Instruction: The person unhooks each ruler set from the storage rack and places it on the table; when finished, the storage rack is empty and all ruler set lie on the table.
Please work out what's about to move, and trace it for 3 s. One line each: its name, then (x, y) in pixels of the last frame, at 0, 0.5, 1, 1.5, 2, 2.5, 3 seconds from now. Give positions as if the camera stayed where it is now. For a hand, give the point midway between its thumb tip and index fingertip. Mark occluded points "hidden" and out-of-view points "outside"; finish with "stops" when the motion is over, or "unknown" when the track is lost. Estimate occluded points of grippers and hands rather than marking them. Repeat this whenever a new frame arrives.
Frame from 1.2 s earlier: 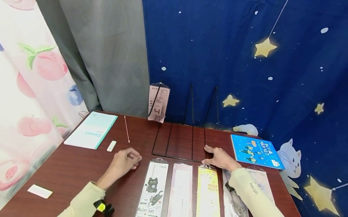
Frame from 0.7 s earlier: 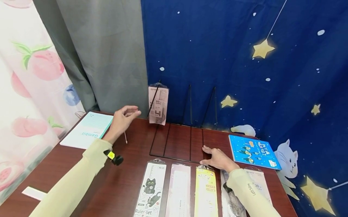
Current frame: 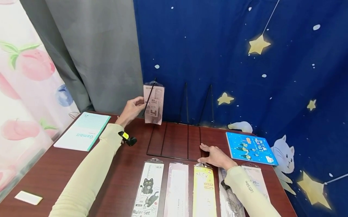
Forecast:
pink packaged ruler set: (154, 104) (152, 108) (150, 121) (143, 145) (131, 169) (121, 183) (120, 185)
left hand: (145, 102) (142, 106) (141, 119) (131, 143) (122, 160) (111, 171) (114, 173)

